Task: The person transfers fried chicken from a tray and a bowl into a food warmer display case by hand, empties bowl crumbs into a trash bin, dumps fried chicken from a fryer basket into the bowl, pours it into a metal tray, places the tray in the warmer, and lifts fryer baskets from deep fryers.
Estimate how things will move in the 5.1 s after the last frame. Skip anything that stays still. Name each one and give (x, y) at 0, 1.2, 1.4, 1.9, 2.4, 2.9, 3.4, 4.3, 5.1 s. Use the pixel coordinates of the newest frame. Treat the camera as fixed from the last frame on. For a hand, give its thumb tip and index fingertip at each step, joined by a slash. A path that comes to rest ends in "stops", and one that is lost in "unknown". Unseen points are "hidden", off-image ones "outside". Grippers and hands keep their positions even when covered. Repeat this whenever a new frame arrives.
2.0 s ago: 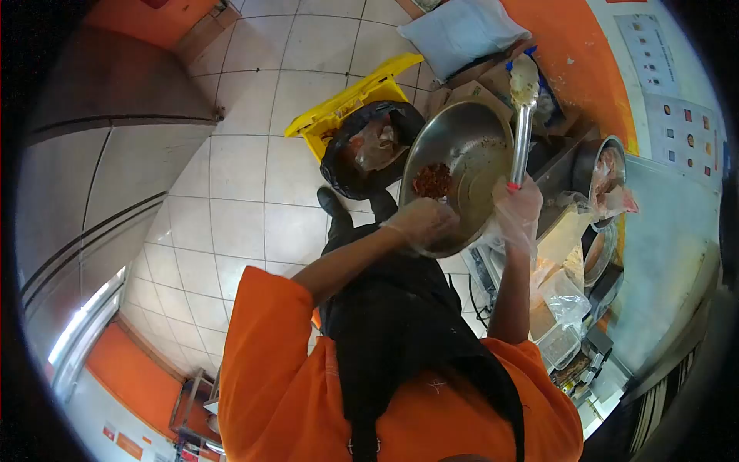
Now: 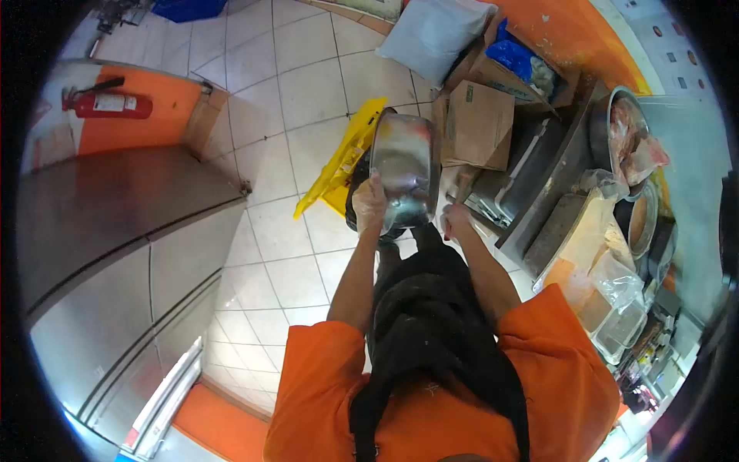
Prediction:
large stainless steel bowl: (404, 169) (501, 426) (506, 440) (506, 442) (547, 446) (537, 434) (565, 409) (605, 373) (616, 361)
metal tongs with red handles: (448, 226) (532, 409) (497, 444) (476, 454) (528, 461) (523, 455) hidden hidden hidden
left hand: (375, 173)/(376, 185) (483, 432)/(478, 433) (482, 448)/(485, 446) (505, 457)/(515, 454) (555, 425)/(546, 417) (536, 413)/(535, 412) (558, 409)/(557, 408) (589, 384)/(589, 382) (601, 373)/(602, 371)
right hand: (445, 215)/(448, 218) (510, 418)/(502, 413) (491, 449)/(482, 443) (480, 448)/(477, 448) (534, 452)/(533, 453) (527, 452)/(524, 450) outside (622, 391)/(622, 388) (616, 392)/(615, 391)

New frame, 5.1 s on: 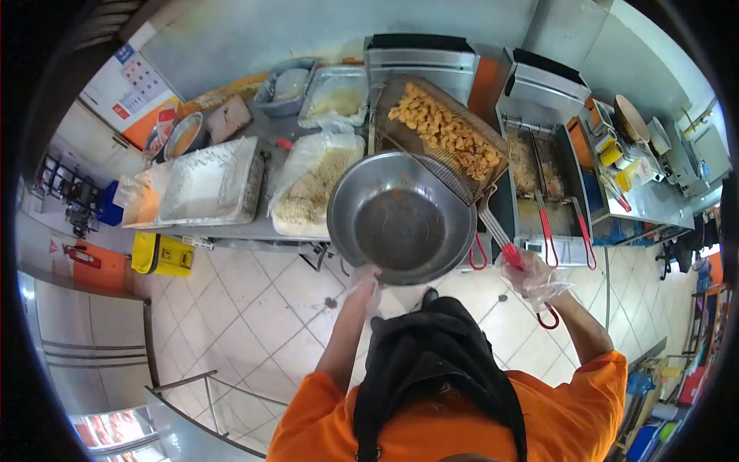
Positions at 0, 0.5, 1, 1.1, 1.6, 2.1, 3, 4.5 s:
large stainless steel bowl: (401, 217) (409, 221) (407, 219) (406, 218) (409, 214) (412, 214) (320, 306) (292, 350)
wire fryer basket with red handle: (441, 136) (439, 158) (439, 165) (436, 170) (441, 151) (463, 143) (419, 135) hidden
left hand: (380, 270)/(381, 268) (396, 262)/(393, 260) (394, 255)/(392, 257) (396, 253)/(393, 255) (396, 256)/(394, 259) (392, 266)/(390, 262) (312, 366)/(315, 363) (335, 389)/(339, 384)
right hand: (504, 268)/(502, 267) (487, 296)/(488, 285) (488, 308)/(487, 289) (487, 309)/(485, 289) (487, 304)/(486, 283) (486, 291)/(487, 272) (479, 183)/(480, 166) (261, 250)/(263, 250)

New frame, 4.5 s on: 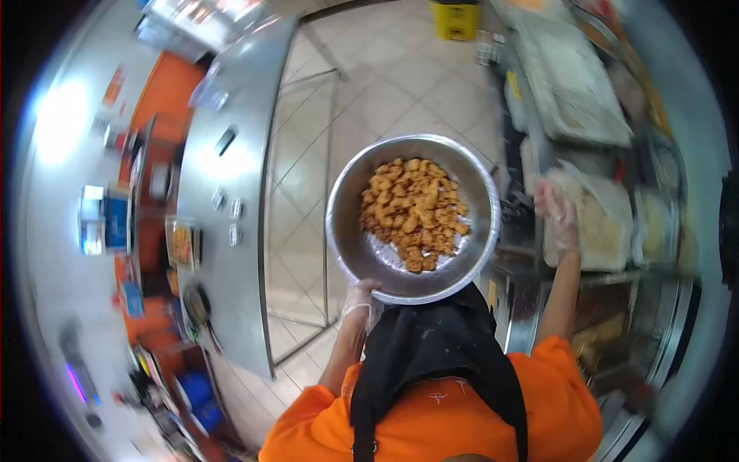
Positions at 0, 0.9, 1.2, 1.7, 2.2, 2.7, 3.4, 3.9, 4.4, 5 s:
large stainless steel bowl: (413, 218) (391, 230) (397, 184) (319, 120) (323, 117) (331, 161) (382, 195) (383, 173) (311, 274) (308, 370)
metal tongs with red handles: hidden (261, 235) (261, 235) (261, 235) (280, 278) (357, 329) (307, 331) (258, 256) (255, 277) (255, 277)
rectangular metal tray: (181, 244) (181, 244) (181, 244) (224, 252) (235, 282) (342, 326) (330, 328) (330, 328) (342, 352) (348, 378)
left hand: (376, 280)/(381, 279) (380, 307)/(377, 298) (314, 273)/(320, 260) (277, 230)/(282, 233) (293, 292)/(295, 295) (377, 364)/(372, 364) (320, 352)/(314, 350) (276, 280)/(279, 282) (384, 341)/(376, 333) (342, 382)/(342, 374)
right hand: (542, 190)/(536, 183) (457, 164)/(443, 148) (467, 145)/(458, 132) (356, 85)/(350, 90) (366, 65)/(363, 68) (388, 121)/(384, 105) (446, 164)/(445, 142) (440, 142)/(440, 121) (329, 229)/(317, 208) (296, 331)/(293, 331)

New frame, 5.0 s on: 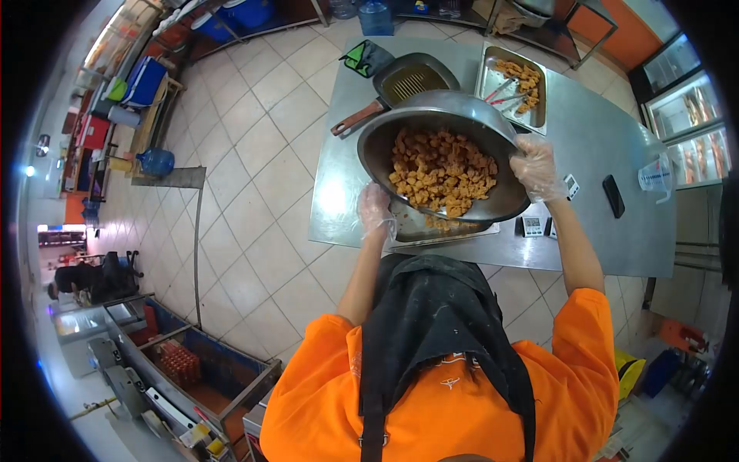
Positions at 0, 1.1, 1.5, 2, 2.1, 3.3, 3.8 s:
large stainless steel bowl: (443, 158) (434, 145) (431, 137) (436, 126) (435, 124) (445, 137) (472, 135)
left hand: (375, 185)/(376, 181) (379, 212)/(372, 195) (403, 216)/(401, 199) (404, 214)/(403, 200) (403, 214)/(403, 200) (447, 207)/(453, 186) (390, 209)/(378, 186)
right hand: (519, 159)/(521, 157) (495, 179)/(496, 175) (496, 176)/(495, 169) (516, 173)/(521, 169) (519, 173)/(525, 170) (510, 189)/(514, 188) (563, 157)/(564, 151)

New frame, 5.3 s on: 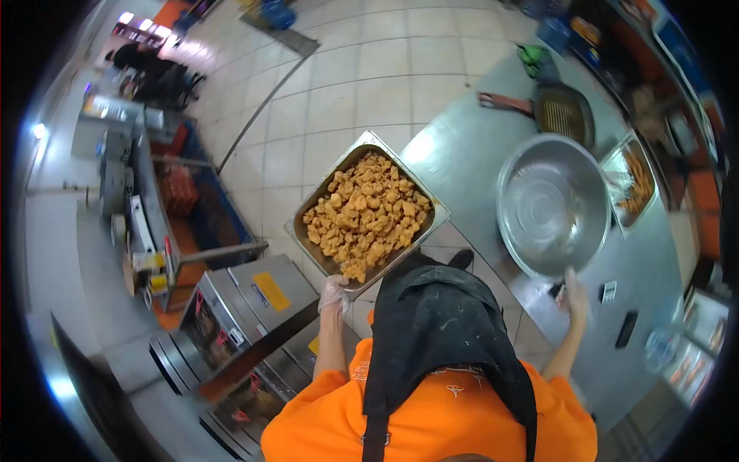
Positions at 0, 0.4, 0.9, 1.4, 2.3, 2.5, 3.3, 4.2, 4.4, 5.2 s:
rectangular metal tray: (367, 215) (313, 184) (273, 93) (237, 34) outside outside outside outside outside outside
left hand: (346, 278)/(343, 278) (304, 246)/(304, 245) (268, 145)/(269, 143) (234, 66)/(238, 63) outside outside outside outside outside outside
right hand: (572, 272)/(568, 282) (423, 118)/(425, 113) (382, 52)/(386, 56) outside outside outside outside outside outside outside

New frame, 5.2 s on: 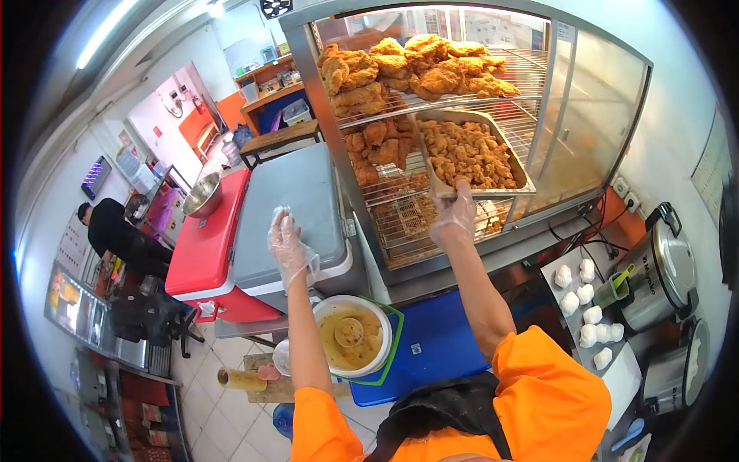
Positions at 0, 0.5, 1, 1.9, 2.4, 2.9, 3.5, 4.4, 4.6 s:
rectangular metal tray: (471, 154) (484, 125) (498, 116) (504, 105) (491, 114) (493, 112) (497, 111) (501, 105) (499, 102)
left hand: (287, 219)/(283, 211) (297, 217)/(296, 211) (299, 220)/(294, 213) (306, 217)/(302, 209) (308, 218)/(307, 211) (310, 223)/(306, 214) (309, 223)/(305, 216) (309, 217)/(305, 211) (308, 218)/(306, 210)
right hand: (459, 183)/(458, 182) (448, 143)/(458, 143) (469, 124)/(474, 113) (481, 113)/(488, 111) (449, 112)/(459, 105) (469, 113)/(477, 112) (476, 112)/(491, 112) (475, 111)/(483, 108) (486, 109)/(492, 105)

